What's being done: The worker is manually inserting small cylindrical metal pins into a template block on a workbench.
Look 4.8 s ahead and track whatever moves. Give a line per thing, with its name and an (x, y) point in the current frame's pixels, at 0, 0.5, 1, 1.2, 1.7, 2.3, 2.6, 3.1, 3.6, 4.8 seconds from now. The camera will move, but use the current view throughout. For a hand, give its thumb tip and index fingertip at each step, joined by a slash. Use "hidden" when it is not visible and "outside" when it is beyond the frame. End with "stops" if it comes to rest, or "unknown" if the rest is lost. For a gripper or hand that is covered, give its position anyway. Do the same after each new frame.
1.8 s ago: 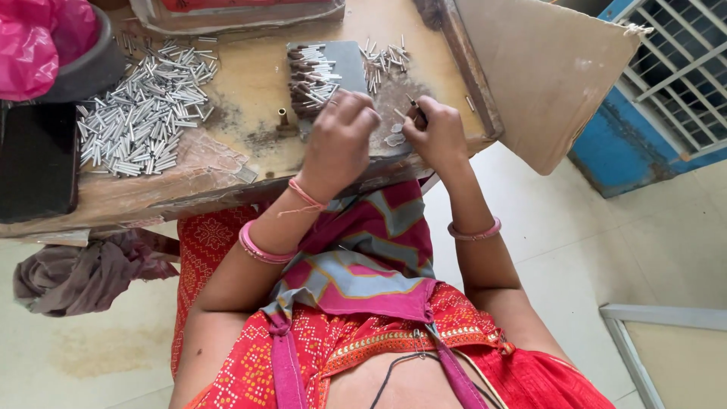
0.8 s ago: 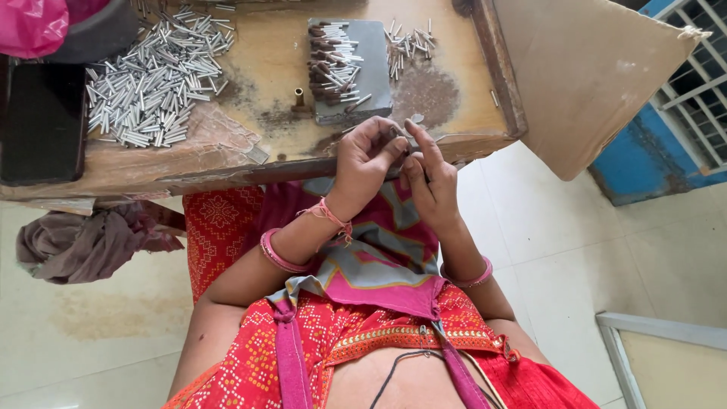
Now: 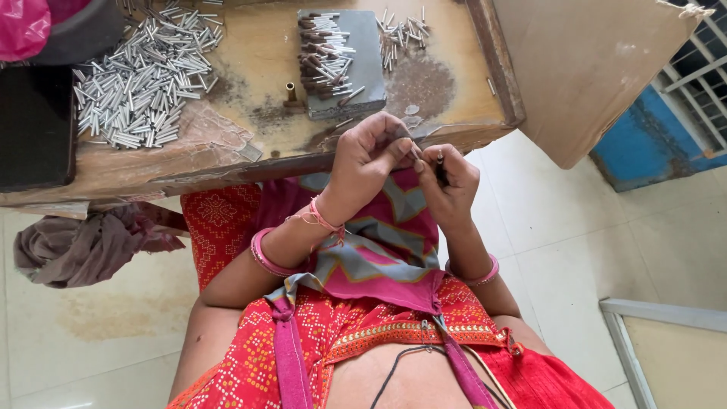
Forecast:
small dark hand tool with thin metal rod: (441, 172) (437, 172) (486, 88) (463, 96) (431, 125) (415, 152) (433, 169) (432, 168) (433, 156) hidden
small silver metal tube: (491, 86) (491, 86) (485, 82) (453, 91) (414, 111) (403, 136) (411, 146) (410, 152) (406, 140) hidden
left hand: (407, 143)/(406, 141) (414, 154)/(413, 143) (332, 58)/(332, 44) (368, 83)/(375, 79) (398, 118)/(408, 103) (397, 131)/(395, 126) (407, 150)/(403, 143) (403, 146)/(400, 140) (404, 143)/(401, 134) unknown
right hand: (419, 160)/(423, 162) (417, 160)/(421, 160) (488, 96)/(495, 90) (459, 93)/(470, 89) (427, 131)/(413, 116) (410, 148)/(408, 119) (413, 155)/(416, 151) (412, 156)/(414, 157) (414, 142)/(416, 145) unknown

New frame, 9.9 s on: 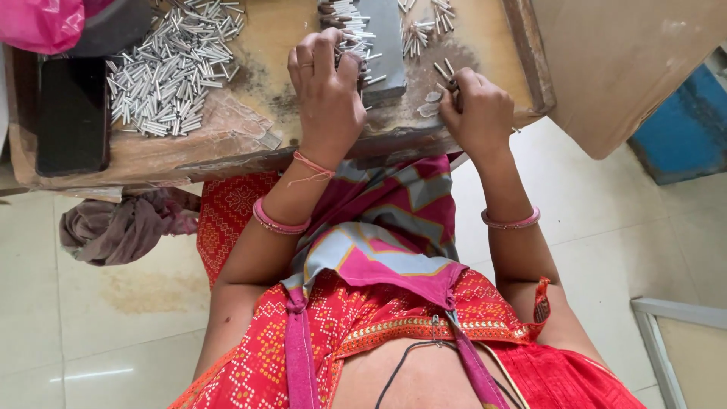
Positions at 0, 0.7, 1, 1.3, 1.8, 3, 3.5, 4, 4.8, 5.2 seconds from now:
small dark hand tool with thin metal rod: (456, 97) (448, 98) (417, 114) (417, 121) (442, 147) (443, 157) (454, 69) (450, 89) (409, 132) (435, 147)
small silver metal tube: (440, 70) (440, 70) (440, 70) (440, 70) (440, 70) (440, 70) (444, 64) (426, 87) (399, 110) (403, 128)
small silver metal tube: (449, 67) (449, 67) (449, 67) (449, 67) (449, 67) (449, 67) (452, 62) (445, 76) (434, 98) (434, 98)
small silver metal tube: (442, 87) (421, 89) (404, 96) (405, 107) (412, 126) (419, 143) hidden hidden hidden hidden
left hand: (346, 75)/(353, 59) (402, 94)/(421, 71) (395, 91)/(394, 87) (399, 104)/(397, 98) (409, 128)/(408, 122) (416, 135)/(411, 133) (374, 89)/(371, 81) (352, 64)/(352, 56) (395, 111)/(395, 108) (397, 116)/(394, 113)
right hand: (448, 90)/(456, 83) (431, 97)/(425, 91) (419, 115)/(409, 95) (417, 120)/(414, 88) (421, 137)/(420, 129) (424, 149)/(427, 150) (445, 71)/(452, 64) (430, 92)/(439, 89) (410, 130)/(408, 92) (417, 140)/(414, 128)

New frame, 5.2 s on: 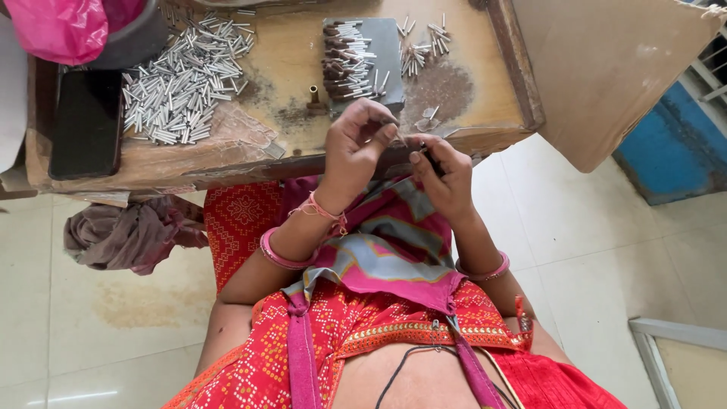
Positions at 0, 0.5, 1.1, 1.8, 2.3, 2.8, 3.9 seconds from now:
small dark hand tool with thin metal rod: (431, 159) (434, 166) (427, 173) (429, 173) (445, 122) (444, 137) (434, 168)
small silver metal tube: (401, 139) (410, 153) (404, 156) (408, 162) hidden hidden hidden
small silver metal tube: (434, 112) (434, 112) (434, 112) (434, 112) (434, 117) (423, 138) (410, 154)
left hand: (394, 129)/(392, 127) (399, 139)/(399, 139) (400, 148)/(399, 146) (405, 156)/(400, 150) (350, 91)/(345, 77) (418, 155)/(421, 140) (404, 152)/(405, 145)
right hand: (414, 152)/(410, 141) (413, 155)/(419, 155) (406, 162)/(409, 159) (411, 161)/(412, 161) (439, 120)/(446, 116) (426, 136)/(420, 134) (413, 159)/(417, 160)

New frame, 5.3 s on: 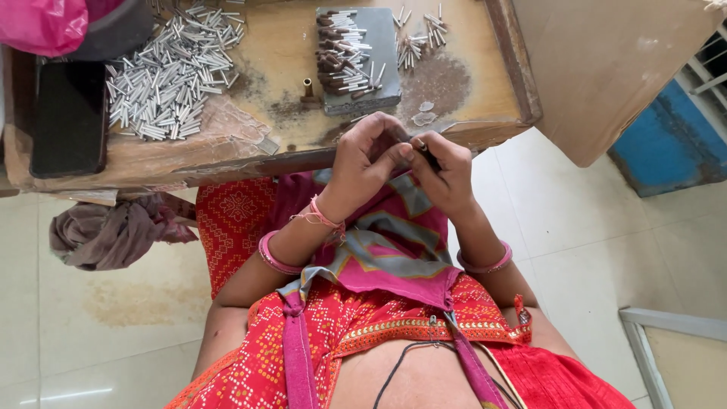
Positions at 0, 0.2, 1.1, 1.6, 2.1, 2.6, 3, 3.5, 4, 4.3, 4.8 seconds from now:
small dark hand tool with thin metal rod: (429, 158) (429, 82) (449, 90) (415, 112) (417, 144) (423, 154) (448, 157) (449, 153) (438, 170) stops
small silver metal tube: hidden hidden (432, 76) (406, 100) (407, 125) (413, 148) (423, 140) (425, 138) (414, 157) stops
left hand: (407, 144)/(400, 138) (380, 107)/(376, 100) (418, 91)/(428, 78) (394, 82)/(393, 80) (404, 124)/(402, 118) (376, 97)/(373, 94) (413, 141)/(417, 134) (415, 136)/(413, 124) (409, 140)/(408, 134) (415, 146)/(411, 142) (409, 148)/(409, 144)
right hand: (407, 149)/(410, 151) (414, 78)/(418, 71) (432, 86)/(434, 80) (417, 112)/(410, 85) (415, 141)/(413, 106) (427, 153)/(419, 142) (426, 146)/(432, 145) (429, 143)/(434, 144) (413, 163)/(419, 162) (419, 156)/(423, 158) (415, 163)/(421, 163)

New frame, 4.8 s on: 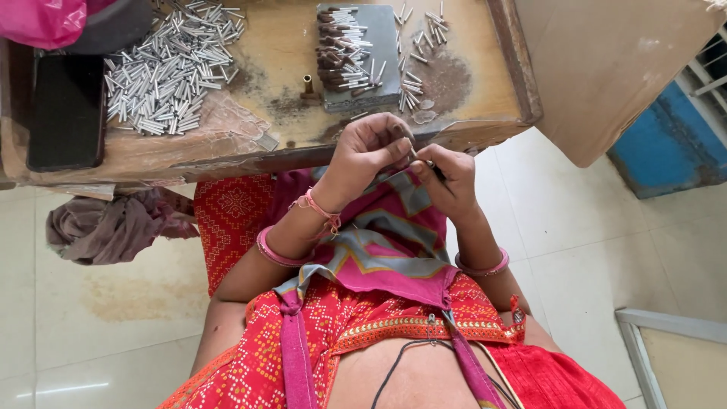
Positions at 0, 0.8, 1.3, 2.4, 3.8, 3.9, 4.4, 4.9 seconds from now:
small dark hand tool with thin metal rod: (436, 170) (431, 82) (439, 68) (416, 123) (441, 147) (438, 154) (439, 156) (430, 66)
small silver metal tube: hidden hidden (427, 60) (404, 107) (424, 127) (418, 130) (417, 143) hidden
left hand: (407, 146)/(407, 141) (381, 93)/(381, 87) (351, 48)/(353, 38) (393, 97)/(391, 98) (416, 130)/(414, 122) (413, 130)/(412, 125) (415, 134)/(410, 130) (367, 79)/(364, 69)
right hand: (413, 161)/(419, 161) (412, 75)/(420, 74) (432, 68)/(442, 62) (421, 124)/(412, 95) (424, 138)/(426, 137) (422, 144)/(423, 143) (422, 145)/(426, 143) (425, 64)/(430, 61)

